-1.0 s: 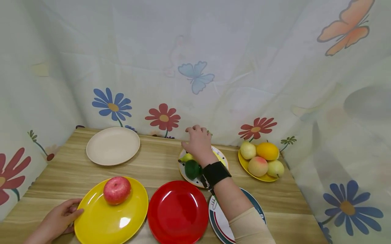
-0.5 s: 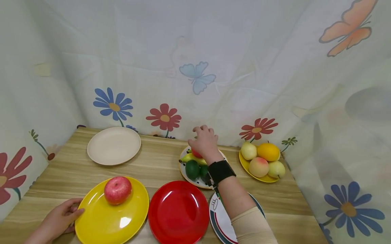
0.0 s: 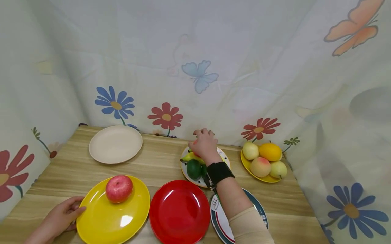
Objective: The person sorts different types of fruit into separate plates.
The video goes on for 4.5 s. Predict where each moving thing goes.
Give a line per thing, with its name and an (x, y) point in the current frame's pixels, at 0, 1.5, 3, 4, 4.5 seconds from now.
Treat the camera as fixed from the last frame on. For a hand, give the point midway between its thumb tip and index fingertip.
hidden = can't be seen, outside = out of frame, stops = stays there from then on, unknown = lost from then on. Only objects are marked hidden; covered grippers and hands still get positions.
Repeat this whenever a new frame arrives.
large pinkish-red apple: hidden (199, 146) (183, 145) (153, 159) (138, 170)
right hand: (195, 138) (196, 146) (179, 144) (149, 157) (133, 169)

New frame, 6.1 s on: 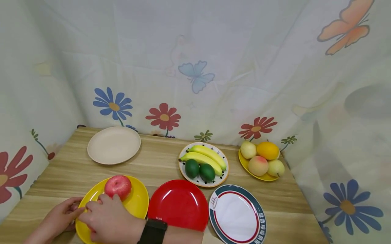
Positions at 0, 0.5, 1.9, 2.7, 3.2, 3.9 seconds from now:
left hand: (94, 200) (93, 200) (93, 200) (93, 199) (89, 195) (102, 169)
right hand: (90, 226) (92, 232) (91, 235) (99, 218) (124, 190) (162, 168)

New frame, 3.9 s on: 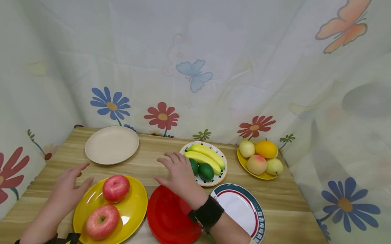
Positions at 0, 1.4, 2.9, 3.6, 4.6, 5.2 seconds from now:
left hand: (100, 169) (162, 179) (169, 188) stops
right hand: (161, 168) (186, 159) (197, 165) (198, 168) (201, 168) (203, 169)

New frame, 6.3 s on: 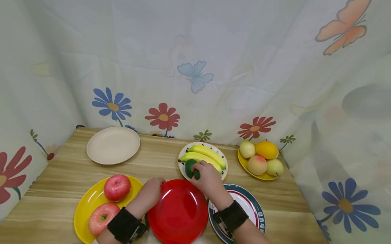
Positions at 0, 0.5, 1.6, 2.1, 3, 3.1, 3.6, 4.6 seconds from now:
dark green lime: (199, 175) (187, 189) hidden hidden (180, 197) stops
right hand: (195, 173) (184, 187) (173, 197) (173, 196) (177, 180) (179, 177) (185, 167) (186, 164)

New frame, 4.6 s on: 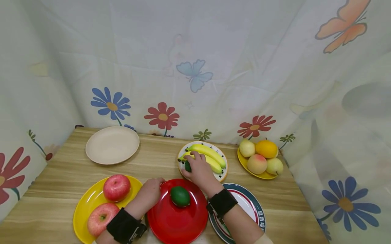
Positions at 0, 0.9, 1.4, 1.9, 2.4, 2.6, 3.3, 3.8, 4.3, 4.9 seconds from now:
dark green lime: (190, 166) (190, 167) (191, 168) (196, 168) (192, 172) (190, 174) (175, 198) (170, 210) (170, 214) (171, 218)
right hand: (186, 163) (185, 166) (189, 168) (193, 169) (188, 173) (186, 175) (171, 197) (168, 214) (167, 219) (167, 225)

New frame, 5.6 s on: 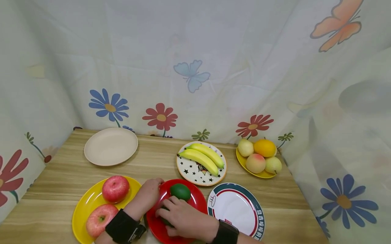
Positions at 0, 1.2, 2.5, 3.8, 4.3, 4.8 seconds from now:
left hand: (167, 184) (168, 186) (174, 173) (194, 158) (197, 158) unknown
right hand: (166, 222) (176, 208) (233, 185) (264, 212) (261, 221) (260, 221)

